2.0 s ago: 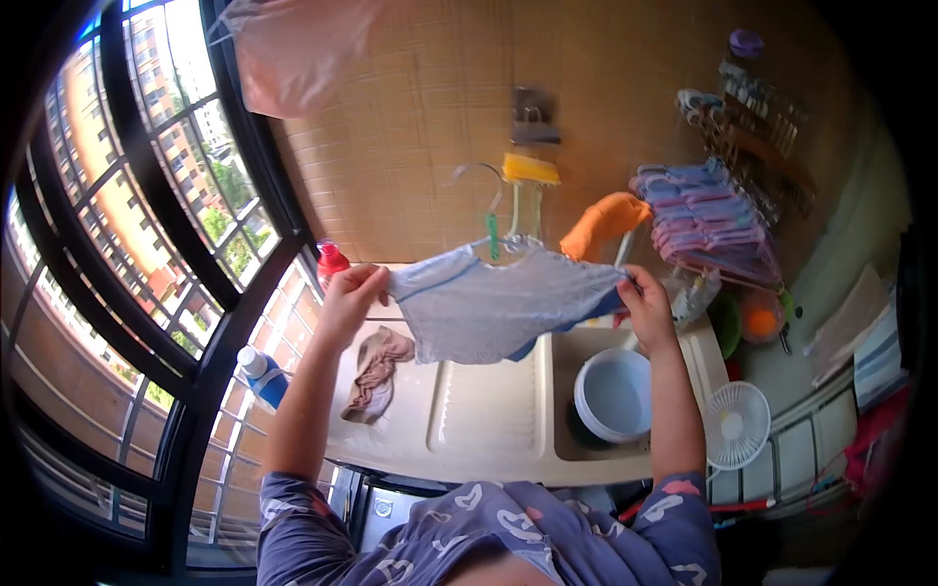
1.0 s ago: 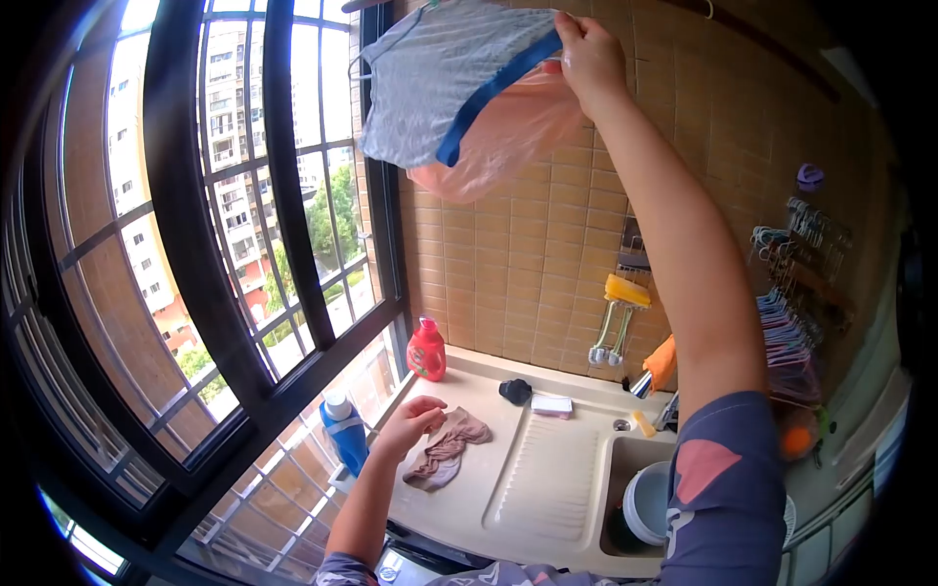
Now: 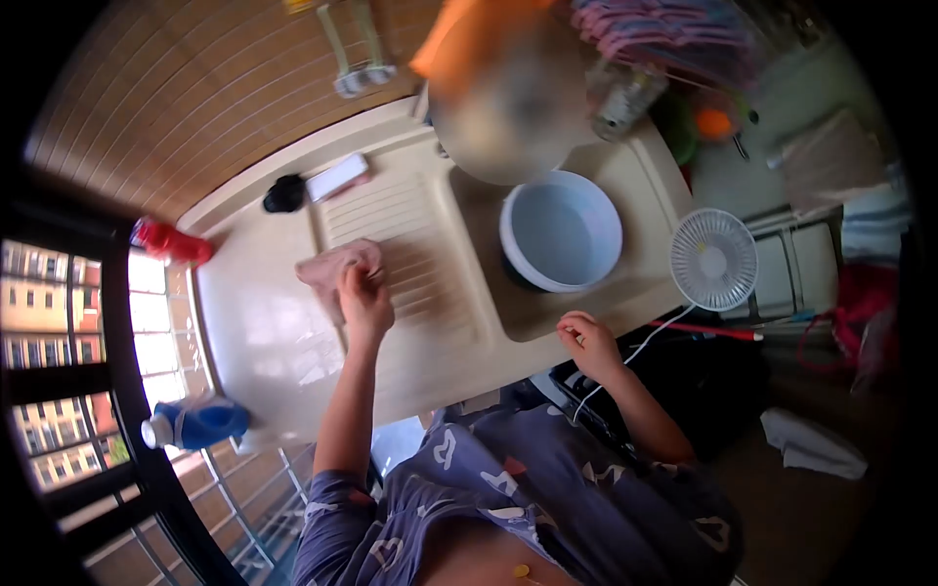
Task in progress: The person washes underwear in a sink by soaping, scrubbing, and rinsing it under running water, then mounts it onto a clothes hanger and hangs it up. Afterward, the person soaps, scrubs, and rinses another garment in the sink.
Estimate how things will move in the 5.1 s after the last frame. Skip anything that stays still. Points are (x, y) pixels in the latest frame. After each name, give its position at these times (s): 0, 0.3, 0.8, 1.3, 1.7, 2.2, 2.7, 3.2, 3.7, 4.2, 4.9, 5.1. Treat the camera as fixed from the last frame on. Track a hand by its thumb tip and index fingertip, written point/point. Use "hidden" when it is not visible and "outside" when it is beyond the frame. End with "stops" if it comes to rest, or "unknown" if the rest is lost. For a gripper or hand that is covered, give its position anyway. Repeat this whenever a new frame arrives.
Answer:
dusty pink underwear: (337, 272) (535, 222) (507, 248) (538, 234) (590, 202) (571, 205) (552, 225) (582, 236) (542, 258) (554, 210) (409, 251) (393, 278)
left hand: (378, 281)/(371, 269) (566, 255)/(576, 239) (530, 251)/(523, 246) (563, 233)/(559, 235) (588, 191)/(600, 183) (561, 171)/(564, 162) (496, 225)/(490, 210) (557, 237)/(559, 206) (528, 255)/(524, 240) (558, 198)/(557, 186) (323, 320)/(314, 305) (365, 335)/(352, 328)
right hand: (562, 333)/(563, 328) (615, 331)/(616, 326) (625, 302)/(627, 297) (623, 291)/(627, 293) (593, 189)/(579, 198) (581, 221)/(569, 232) (604, 234)/(609, 228) (602, 227)/(610, 219) (556, 250)/(556, 237) (568, 238)/(564, 221) (472, 252)/(462, 226) (445, 344)/(427, 319)

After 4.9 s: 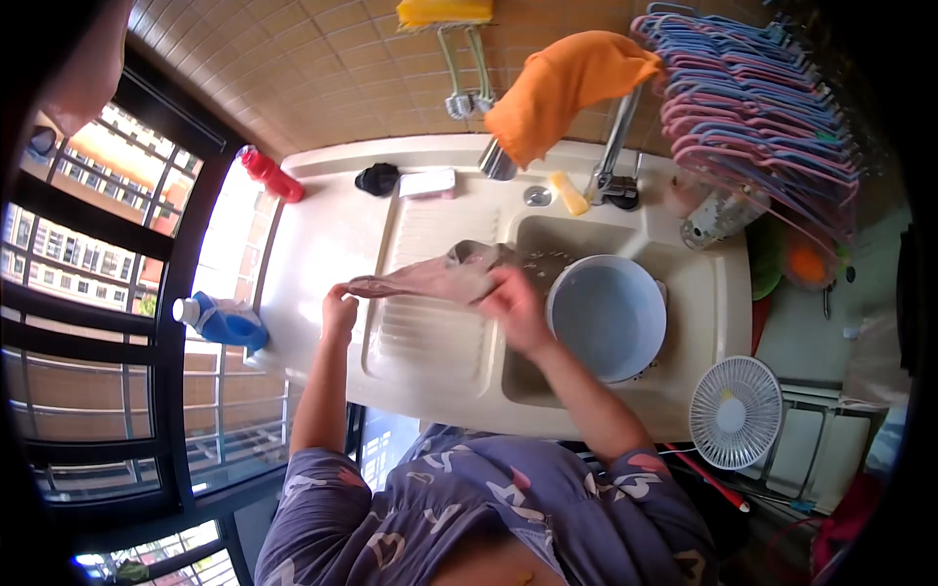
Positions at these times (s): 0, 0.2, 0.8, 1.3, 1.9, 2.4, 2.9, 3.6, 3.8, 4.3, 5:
dusty pink underwear: (444, 277) (426, 292) (416, 306) (347, 263) (382, 230) (366, 226) (434, 269) (440, 268) (424, 266) (425, 266) (421, 273)
yellow soap bar: (569, 193) (569, 193) (569, 193) (569, 193) (569, 193) (569, 193) (569, 193) (477, 236) (448, 250) hidden hidden
left hand: (356, 298)/(355, 283) (384, 327)/(378, 316) (367, 337)/(364, 335) (245, 282)/(252, 245) (308, 238)/(290, 197) (275, 214)/(278, 204) (383, 320)/(382, 308) (396, 312)/(391, 291) (397, 315)/(395, 288) (406, 319)/(413, 292) (404, 319)/(401, 311)
right hand: (488, 303)/(490, 276) (438, 368)/(434, 340) (480, 262)/(481, 256) (475, 220)/(483, 209) (499, 188)/(497, 174) (551, 190)/(547, 170) (473, 325)/(477, 303) (556, 191)/(561, 186) (457, 258)/(466, 240) (439, 237)/(445, 213) (424, 262)/(429, 245)

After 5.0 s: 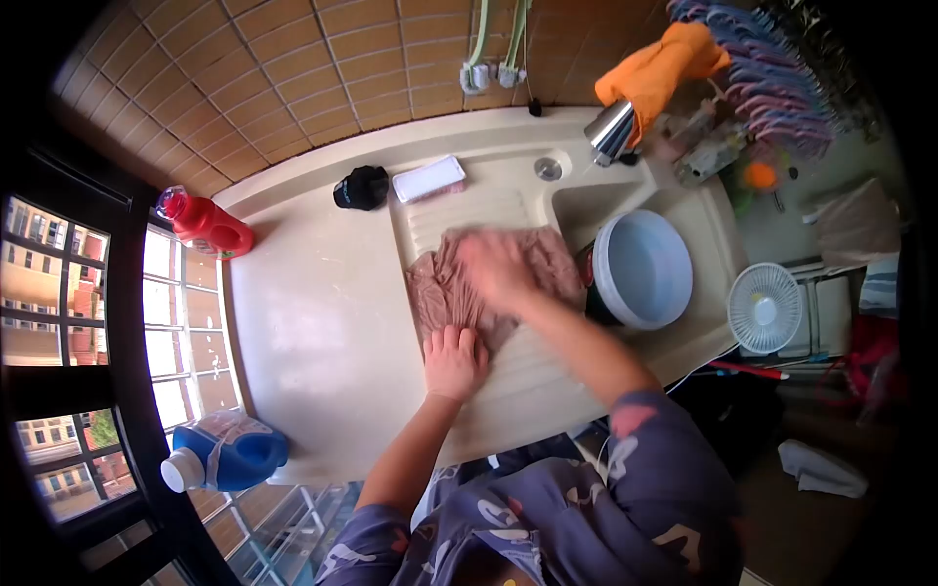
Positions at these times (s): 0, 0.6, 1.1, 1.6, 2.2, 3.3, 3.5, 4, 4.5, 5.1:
dusty pink underwear: (476, 286) (473, 282) (467, 284) (485, 270) (490, 274) (493, 267) (501, 260) (493, 271) (490, 260) (500, 282)
yellow soap bar: hidden (517, 303) (508, 258) stops
left hand: (480, 346)/(471, 339) (483, 348)/(473, 338) (481, 342)/(466, 313) (485, 282)/(470, 246) stops
right hand: (470, 273)/(469, 250) (488, 270)/(480, 247) (484, 221)/(495, 216) (475, 267)/(484, 273) (463, 206)/(474, 212) (476, 205)/(484, 220) (499, 272)/(511, 277) (469, 221)/(481, 230) (505, 174)/(505, 205) (476, 259)/(486, 264)

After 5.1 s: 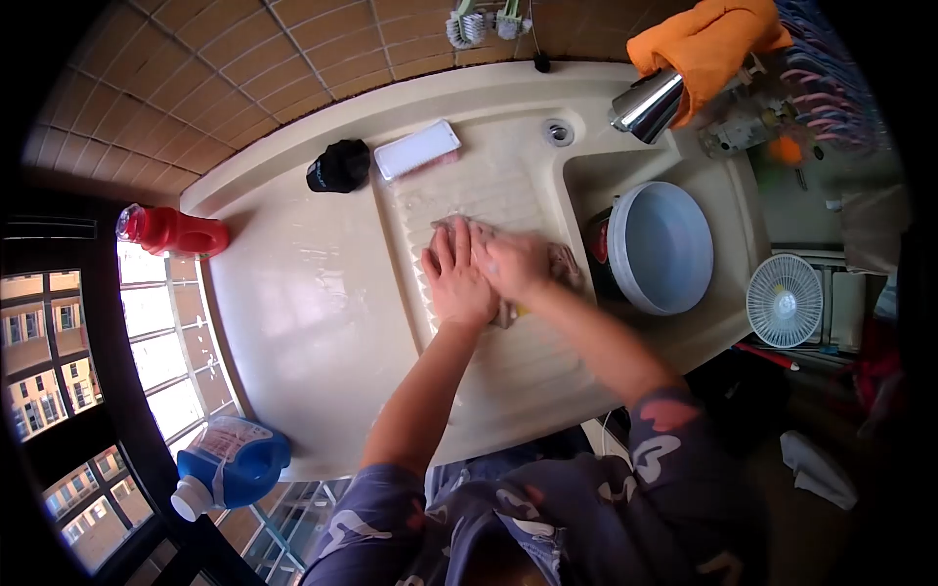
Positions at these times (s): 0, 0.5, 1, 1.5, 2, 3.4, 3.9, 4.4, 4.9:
dusty pink underwear: (503, 272) (491, 256) (492, 240) (495, 256) (498, 260) (513, 243) (512, 242) (501, 257) (502, 245)
yellow soap bar: (512, 258) (512, 258) (512, 258) hidden hidden (622, 140) (608, 137) stops
right hand: (475, 248)/(486, 251) (461, 192)/(474, 205) (501, 139)/(501, 168) (486, 220)/(497, 232) (486, 263)/(499, 271) (620, 156)/(617, 156) (554, 163)/(575, 133) (499, 265)/(515, 262) (470, 191)/(481, 195)

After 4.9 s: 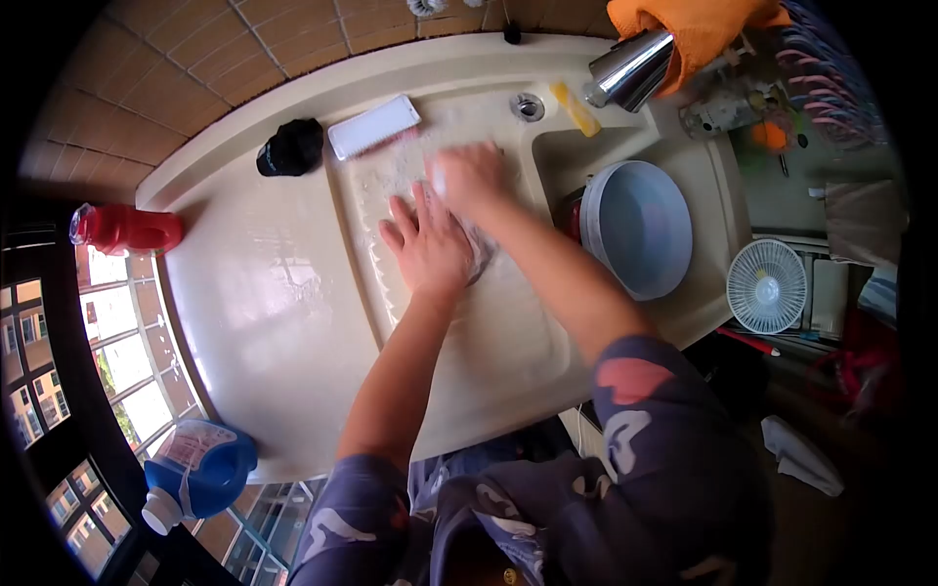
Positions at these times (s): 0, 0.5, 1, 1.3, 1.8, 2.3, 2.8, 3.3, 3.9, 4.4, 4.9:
dusty pink underwear: (466, 227) (464, 218) (461, 203) (460, 205) (476, 206) (504, 212) (490, 186) (496, 176) (429, 188) (444, 231) (436, 249)
left hand: (452, 224)/(431, 187) (459, 233)/(436, 194) (414, 241)/(386, 218) (458, 219)/(437, 179) (464, 224)/(446, 180) (468, 217)/(454, 179) (467, 207)/(452, 169) (471, 206)/(457, 175) (454, 249)/(422, 206) (452, 235)/(423, 192) (416, 247)/(390, 216)
right hand: (431, 169)/(443, 173) (436, 151)/(444, 152) (479, 112)/(491, 122) (433, 121)/(447, 122) (437, 163)/(442, 163) (462, 215)/(469, 216) (616, 157)/(614, 166) (618, 178)/(619, 185) (414, 198)/(412, 176) (440, 217)/(455, 213) (446, 235)/(467, 215)

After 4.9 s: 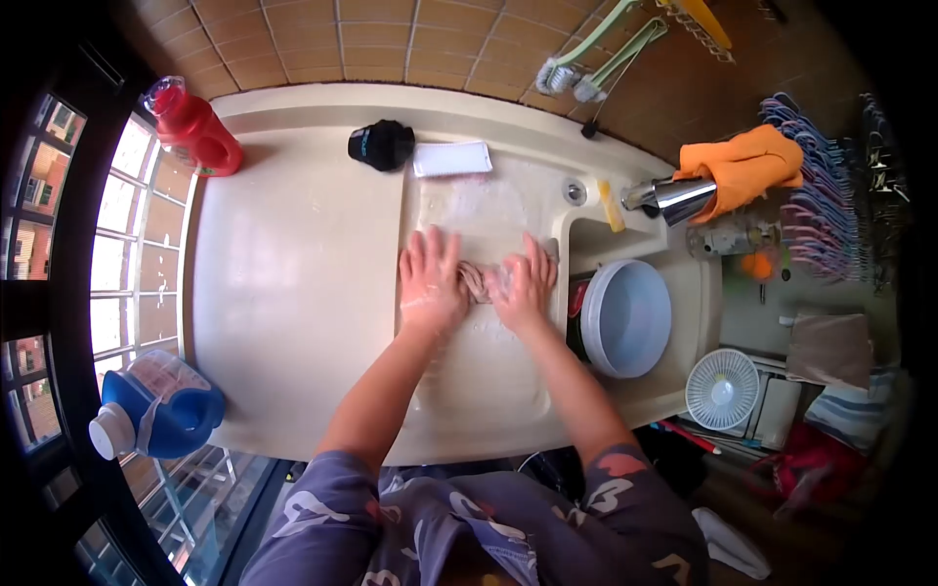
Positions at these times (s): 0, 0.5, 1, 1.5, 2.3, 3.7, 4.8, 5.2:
dusty pink underwear: (479, 281) (496, 263) (512, 260) (502, 238) (506, 274) (508, 259) (512, 289) (515, 296)
left hand: (464, 274)/(454, 240) (492, 269)/(488, 230) (494, 270)/(487, 237) (474, 258)/(469, 251) (495, 282)/(497, 243) (502, 275)/(503, 236) (506, 273)/(502, 237) (504, 280)/(506, 238)
right hand: (489, 273)/(512, 263) (488, 221)/(500, 233) (484, 220)/(494, 218) (514, 169)/(521, 177) (506, 217)/(509, 227) (514, 200)/(520, 212) (508, 265)/(518, 272) (513, 279)/(524, 292)

